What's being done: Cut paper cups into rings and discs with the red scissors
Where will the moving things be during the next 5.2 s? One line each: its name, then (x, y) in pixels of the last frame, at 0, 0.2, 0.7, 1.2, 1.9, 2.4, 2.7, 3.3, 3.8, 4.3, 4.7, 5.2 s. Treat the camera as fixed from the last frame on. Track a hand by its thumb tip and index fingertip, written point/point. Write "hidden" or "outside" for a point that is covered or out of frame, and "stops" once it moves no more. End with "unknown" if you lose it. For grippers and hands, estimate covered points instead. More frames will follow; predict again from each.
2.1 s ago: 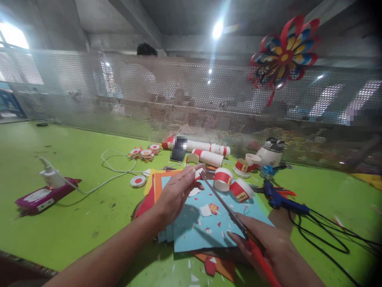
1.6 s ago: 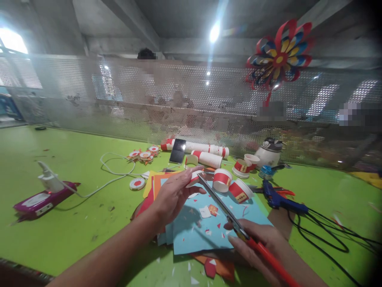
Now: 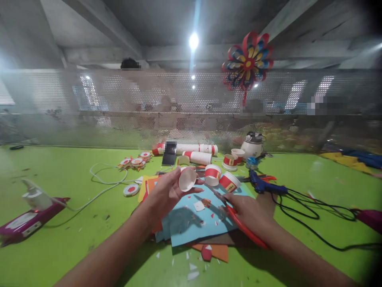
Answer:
red and yellow handled scissors: (227, 206) (227, 206) (223, 204) (234, 187) (230, 174) (218, 186) (221, 188) (218, 186) (211, 207) (208, 210) stops
cut paper cup base: (187, 179) (186, 179) (184, 177) (197, 186) (203, 181) (204, 200) (204, 205) (186, 182) (173, 173) stops
left hand: (183, 168)/(195, 172) (180, 166)/(189, 171) (181, 167)/(187, 169) (197, 194)/(201, 174) (198, 179)/(206, 168) (201, 192)/(212, 188) (199, 194)/(210, 193) (182, 177)/(192, 171) (169, 167)/(179, 162) (171, 170)/(180, 164) stops
right hand: (224, 205)/(222, 203) (222, 207)/(224, 203) (222, 207)/(221, 201) (222, 193)/(224, 196) (214, 182)/(209, 174) (214, 204)/(207, 192) (212, 206)/(204, 189) (205, 191)/(210, 193) (199, 210)/(210, 217) (196, 216)/(208, 222) (197, 215)/(208, 223) (198, 214)/(205, 219)

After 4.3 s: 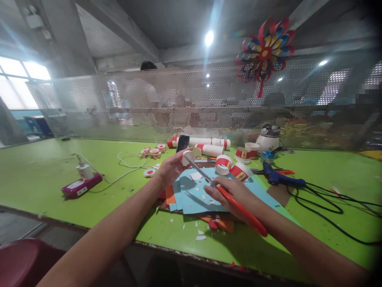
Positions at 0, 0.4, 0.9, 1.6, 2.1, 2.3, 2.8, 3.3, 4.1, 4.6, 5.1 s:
right hand: (205, 188)/(216, 198) (206, 189)/(215, 198) (206, 188)/(213, 195) (206, 187)/(221, 200) (208, 187)/(223, 200) (214, 191)/(219, 200) (217, 191)/(211, 193) (218, 190)/(209, 190) (214, 187)/(209, 191) (212, 185)/(208, 194) (211, 185)/(214, 196)

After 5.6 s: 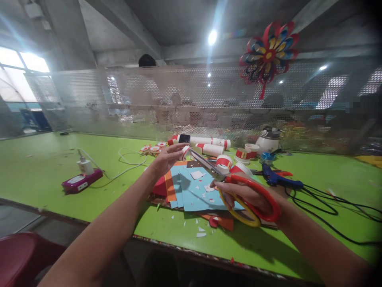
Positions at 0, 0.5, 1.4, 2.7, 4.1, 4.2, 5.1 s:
red and yellow handled scissors: (222, 178) (219, 183) (217, 184) (218, 182) (223, 179) (221, 179) (219, 181)
cut paper cup base: (186, 151) (189, 150) (190, 153) (190, 155) (184, 150) (182, 150) (182, 158)
left hand: (184, 153)/(189, 144) (190, 155)/(191, 145) (192, 156)/(192, 148) (191, 158)/(192, 149) (181, 147)/(188, 145) (178, 144)/(186, 146) (181, 147)/(188, 155)
right hand: (217, 184)/(230, 206) (215, 184)/(210, 181) (218, 184)/(213, 178) (218, 185)/(214, 188) (216, 185)/(226, 196) (217, 187)/(228, 202) (221, 189)/(213, 196)

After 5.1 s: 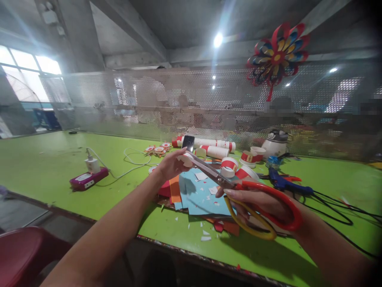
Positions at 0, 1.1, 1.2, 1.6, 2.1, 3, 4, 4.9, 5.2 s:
right hand: (227, 192)/(219, 199) (224, 188)/(218, 199) (224, 188)/(218, 199) (223, 188)/(218, 199) (222, 190)/(219, 202) (224, 190)/(226, 207) (223, 191)/(216, 199) (221, 190)/(241, 212) (216, 192)/(229, 202)

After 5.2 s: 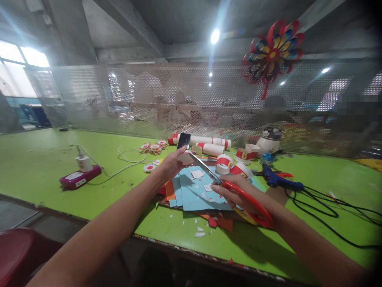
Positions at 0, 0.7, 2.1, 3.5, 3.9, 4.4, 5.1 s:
cut paper cup base: (186, 158) (185, 152) (188, 151) (191, 148) (190, 149) (186, 149) (188, 152)
left hand: (188, 146)/(194, 153) (184, 145)/(193, 147) (188, 148)/(195, 145) (194, 153)/(193, 142) (196, 157)/(192, 140) (192, 156)/(188, 141) (194, 159)/(193, 144)
right hand: (211, 188)/(223, 198) (210, 190)/(214, 198) (212, 185)/(231, 207) (217, 184)/(214, 186) (217, 183)/(214, 182) (222, 184)/(215, 175) (225, 183)/(219, 173)

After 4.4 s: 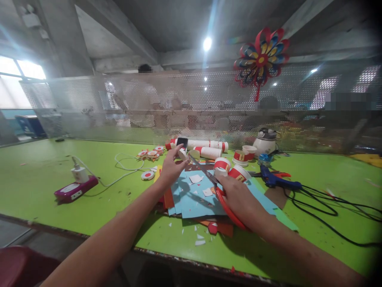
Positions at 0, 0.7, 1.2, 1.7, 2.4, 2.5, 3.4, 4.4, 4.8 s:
red and yellow handled scissors: (215, 184) (216, 185) (217, 183) (218, 182) (218, 183) (218, 183) (217, 184) (227, 171) (227, 171)
cut paper cup base: (182, 155) (184, 158) (185, 157) (185, 158) (185, 157) (185, 158) (187, 159) (213, 179) (213, 180)
left hand: (189, 161)/(184, 146) (191, 164)/(189, 149) (191, 163)/(188, 148) (190, 164)/(188, 148) (190, 164)/(188, 148) (190, 164)/(189, 148) (189, 165)/(189, 149) (214, 191)/(216, 172) (216, 192)/(219, 174)
right hand: (220, 188)/(213, 179) (222, 187)/(216, 176) (227, 184)/(217, 176) (225, 184)/(216, 173) (223, 185)/(215, 175) (223, 185)/(216, 176) (223, 185)/(215, 177) (218, 181)/(213, 168) (220, 183)/(214, 168)

